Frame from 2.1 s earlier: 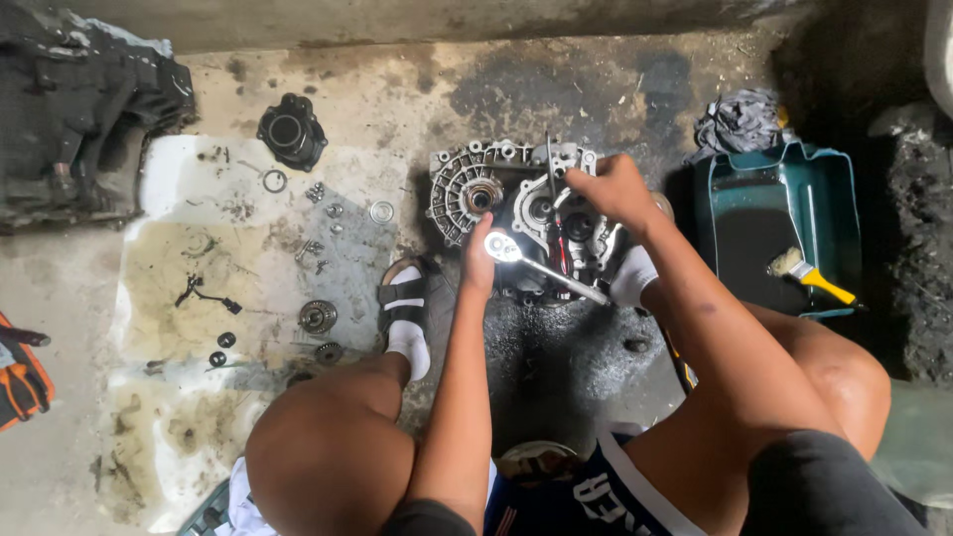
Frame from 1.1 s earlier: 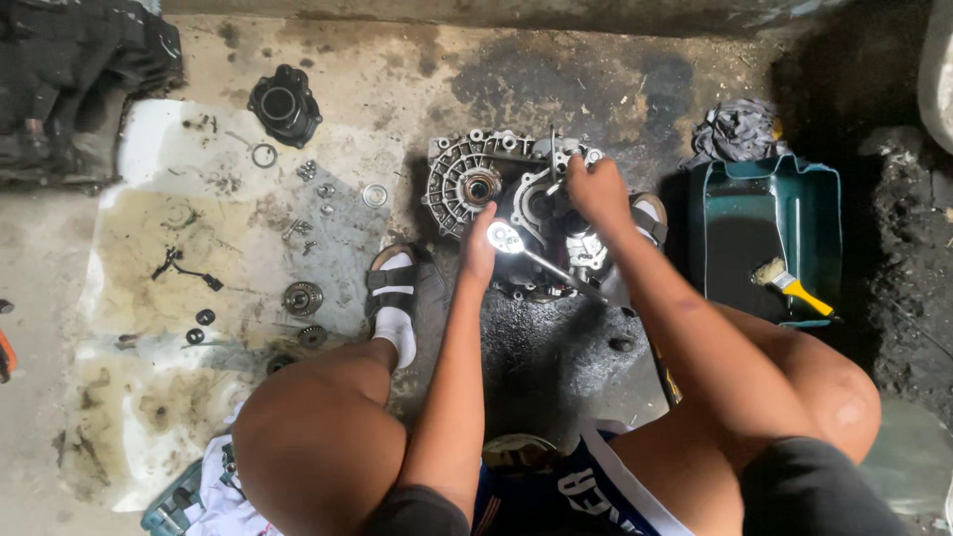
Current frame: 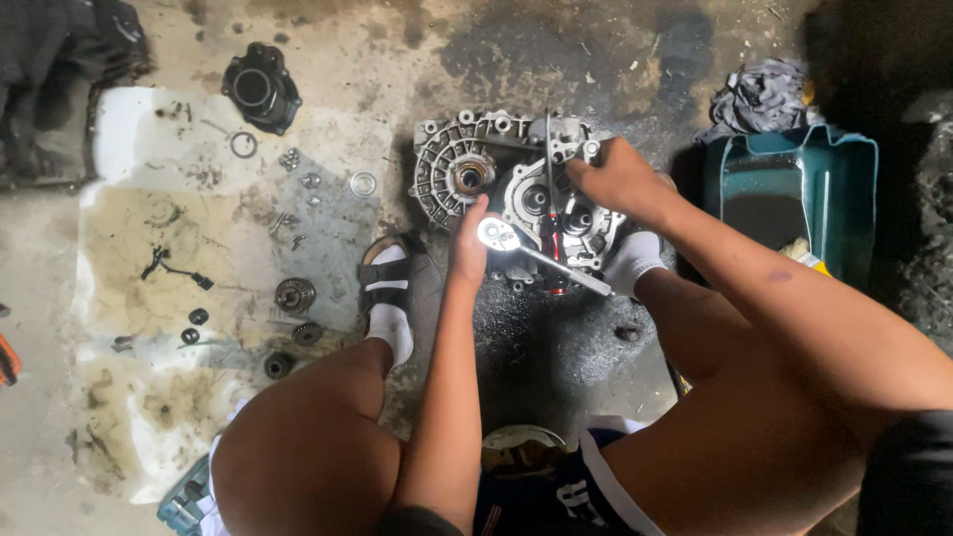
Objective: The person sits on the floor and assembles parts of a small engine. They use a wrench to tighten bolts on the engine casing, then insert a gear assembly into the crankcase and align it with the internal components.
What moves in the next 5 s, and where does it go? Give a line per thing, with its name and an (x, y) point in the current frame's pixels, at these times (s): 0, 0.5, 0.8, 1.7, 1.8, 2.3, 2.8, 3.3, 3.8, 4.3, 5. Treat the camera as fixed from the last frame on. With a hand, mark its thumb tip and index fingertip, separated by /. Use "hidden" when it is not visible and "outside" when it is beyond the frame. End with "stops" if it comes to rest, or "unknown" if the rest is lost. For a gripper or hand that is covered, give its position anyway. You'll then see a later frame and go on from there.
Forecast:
chrome ratchet wrench: (539, 258) (539, 260) (542, 270) (539, 272) (537, 274) (537, 272) (540, 266) (549, 281) (560, 340) (577, 335) (572, 335)
silver crescent shift fork: (575, 170) (572, 176) (573, 177) (570, 182) (568, 179) (568, 175) (575, 170) (579, 180) (604, 193) stops
left hand: (479, 189)/(503, 209) (488, 193)/(511, 212) (491, 210)/(516, 232) (485, 219)/(507, 238) (480, 223)/(503, 241) (480, 217)/(499, 234) (471, 209)/(499, 226) (503, 234)/(526, 253) (521, 356)/(538, 363) (591, 369)/(593, 366) (588, 359)/(593, 361)
right hand: (572, 169)/(600, 180) (578, 174)/(611, 194) (577, 183)/(595, 195) (572, 190)/(575, 204) (566, 188)/(578, 197) (562, 186)/(583, 212) (560, 184)/(581, 214) (595, 202)/(602, 223) (859, 452)/(837, 439) (698, 481)/(711, 450) (695, 508)/(706, 483)

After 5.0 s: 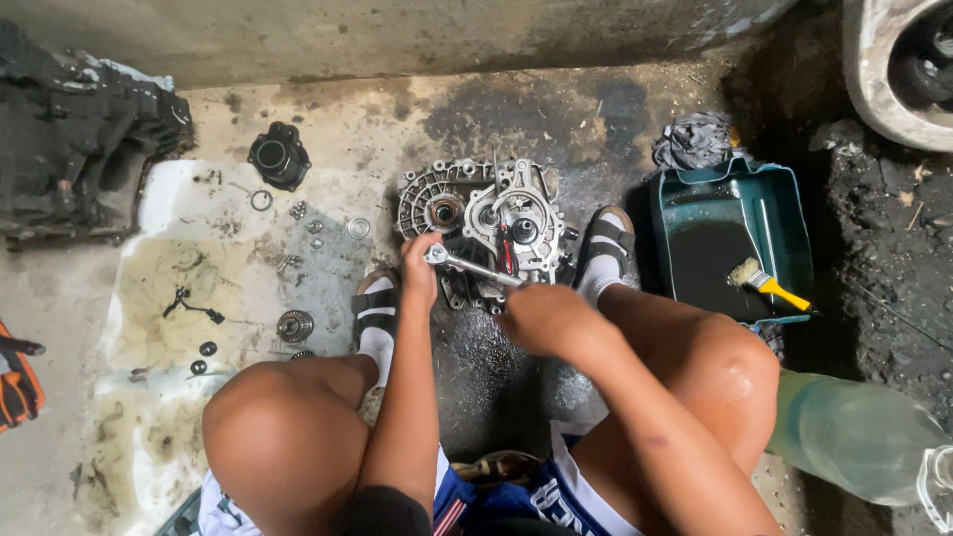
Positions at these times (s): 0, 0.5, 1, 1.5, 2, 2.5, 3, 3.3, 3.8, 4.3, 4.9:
chrome ratchet wrench: (471, 268) (509, 359) (525, 380) (538, 378) stops
silver crescent shift fork: (521, 191) (521, 191) (521, 191) (521, 191) (521, 191) (521, 191) (521, 191) (521, 191) (521, 191) (562, 228) (554, 236)
left hand: (432, 224)/(437, 227) (490, 321)/(493, 333) (532, 366)/(515, 366) (590, 413)/(587, 389) (568, 388)/(562, 376) (574, 353)/(566, 342) (492, 306)/(490, 303) (505, 364)/(489, 357) (576, 272)/(538, 273) (605, 215)/(580, 235) (596, 213)/(572, 246)
right hand: (504, 320)/(522, 312) (543, 325)/(564, 312) (595, 321)/(613, 308) (529, 367)/(511, 340) (510, 325)/(494, 317) (503, 333)/(508, 320) (603, 293)/(615, 286) (716, 307)/(721, 302) (652, 292)/(657, 293) (597, 233)/(594, 247) (591, 236)/(585, 256)

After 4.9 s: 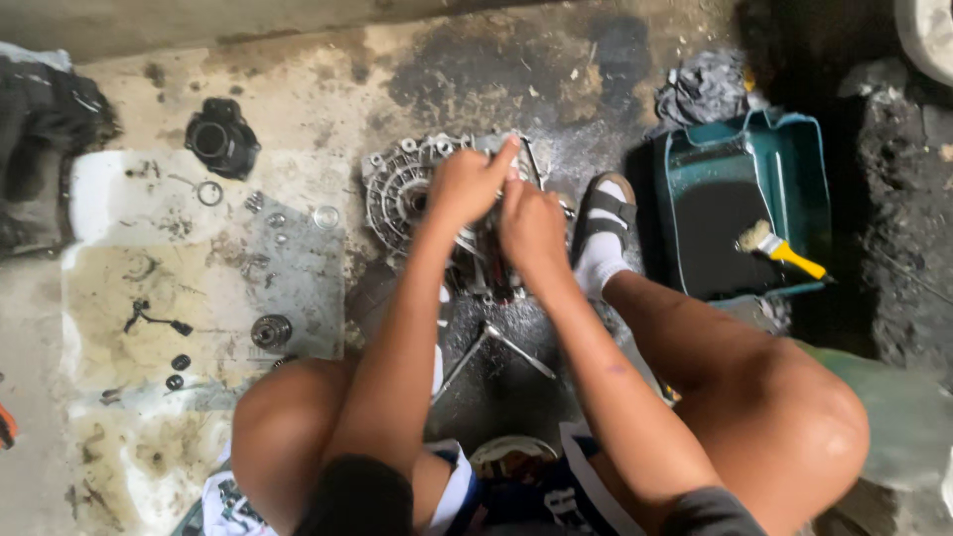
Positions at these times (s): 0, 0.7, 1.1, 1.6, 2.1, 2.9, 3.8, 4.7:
silver crescent shift fork: (511, 171) (473, 162) (477, 152) (498, 149) (518, 152) (512, 153) (489, 180) (516, 167)
left hand: (519, 142)/(499, 187) (491, 127)/(482, 173) (491, 116)/(487, 168) (511, 96)/(494, 112) (532, 81)/(528, 112) (564, 99)/(539, 130) (557, 104)/(534, 132) (545, 93)/(522, 127)
right hand: (515, 172)/(515, 197) (493, 163)/(498, 190) (499, 145)/(501, 173) (513, 123)/(512, 165) (519, 118)/(524, 161) (531, 121)/(513, 164) (522, 181)/(533, 167) (548, 177)/(558, 177)

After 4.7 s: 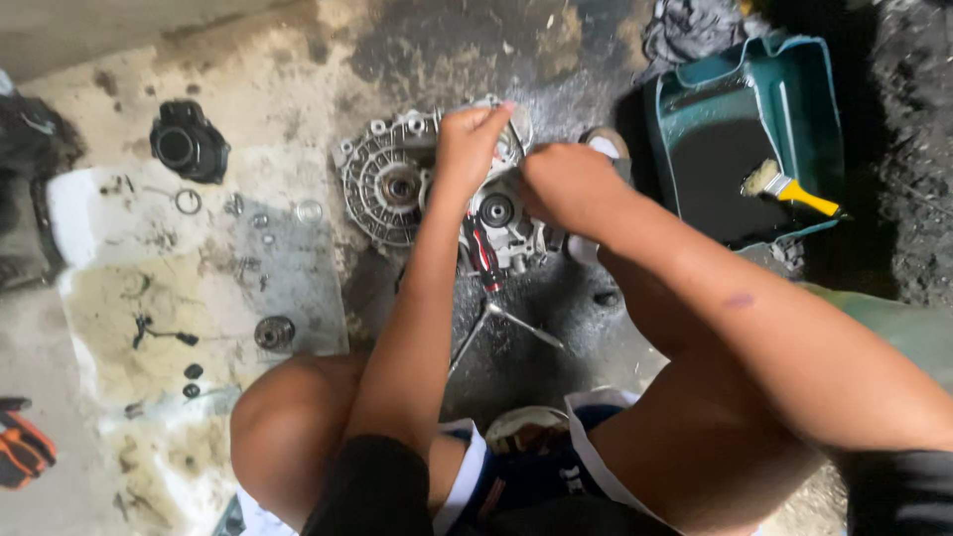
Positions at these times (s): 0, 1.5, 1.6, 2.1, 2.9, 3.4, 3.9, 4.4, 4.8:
silver crescent shift fork: (503, 161) (498, 170) (503, 174) (501, 176) (507, 177) (519, 170) (502, 178) (504, 180) (509, 177)
left hand: (516, 99)/(494, 141) (510, 100)/(496, 143) (510, 97)/(497, 140) (471, 150)/(488, 176) (494, 178)/(503, 188) (498, 166)/(512, 183) (489, 164)/(492, 192) (492, 158)/(488, 196) (500, 141)/(486, 156)
right hand: (532, 195)/(544, 192) (518, 203)/(527, 192) (518, 203)/(525, 194) (524, 170)/(526, 187) (523, 191)/(532, 200) (539, 186)/(542, 188) (528, 207)/(542, 206) (522, 205)/(529, 210) (534, 203)/(542, 198)

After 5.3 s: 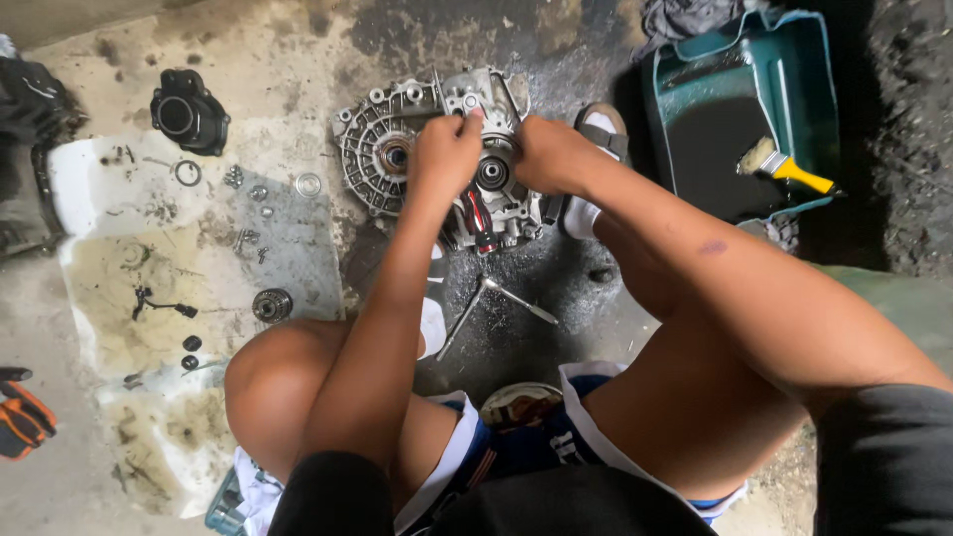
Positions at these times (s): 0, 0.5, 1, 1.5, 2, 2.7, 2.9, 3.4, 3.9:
left hand: (477, 107)/(467, 144) (479, 107)/(466, 148) (477, 100)/(480, 146) (481, 90)/(478, 142) (488, 85)/(478, 143) (493, 84)/(479, 145) (493, 85)/(472, 146) (493, 86)/(472, 147) (472, 68)/(439, 86)
right hand: (526, 165)/(528, 156) (533, 156)/(534, 150) (526, 142)/(541, 144) (501, 111)/(521, 150) (506, 109)/(524, 146) (504, 108)/(524, 144) (507, 109)/(527, 146) (505, 110)/(523, 145) (544, 81)/(576, 104)

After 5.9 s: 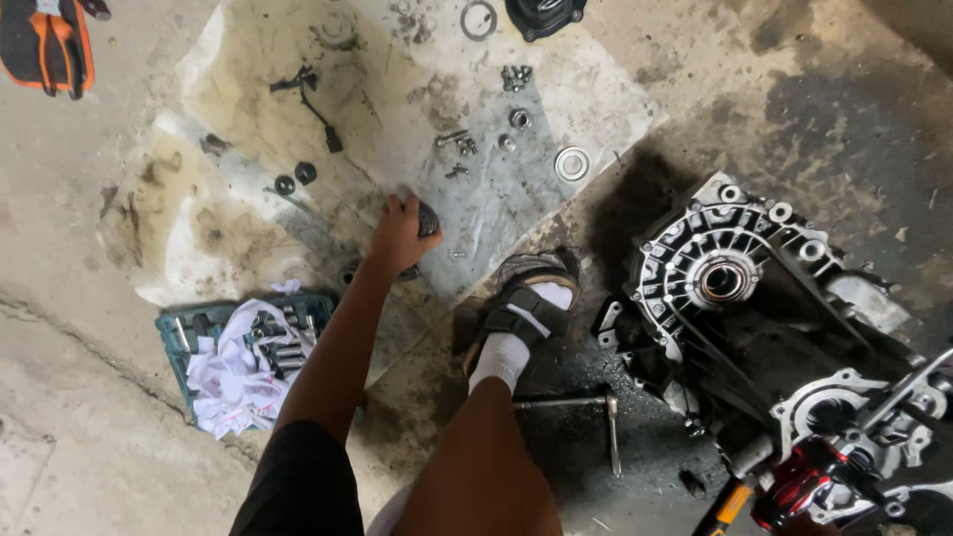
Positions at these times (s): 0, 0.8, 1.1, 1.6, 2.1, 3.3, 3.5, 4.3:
red and black screwdriver: (841, 444) (841, 444) (841, 444) (841, 444) (841, 444) (841, 444) (786, 451) (659, 349)
round steel synchronizer hub: (423, 220) (532, 392) (484, 473) outside hidden outside outside outside
toothed steel gear: hidden (556, 348) (602, 423) outside outside (723, 530) outside (642, 396)
left hand: (445, 235)/(417, 190) (519, 316)/(524, 296) (498, 352)/(518, 380) outside unknown
right hand: (715, 509)/(716, 488) (562, 390)/(551, 337) (636, 439)/(608, 404) outside outside (734, 531)/(729, 506) outside/(727, 512) (647, 382)/(655, 357)

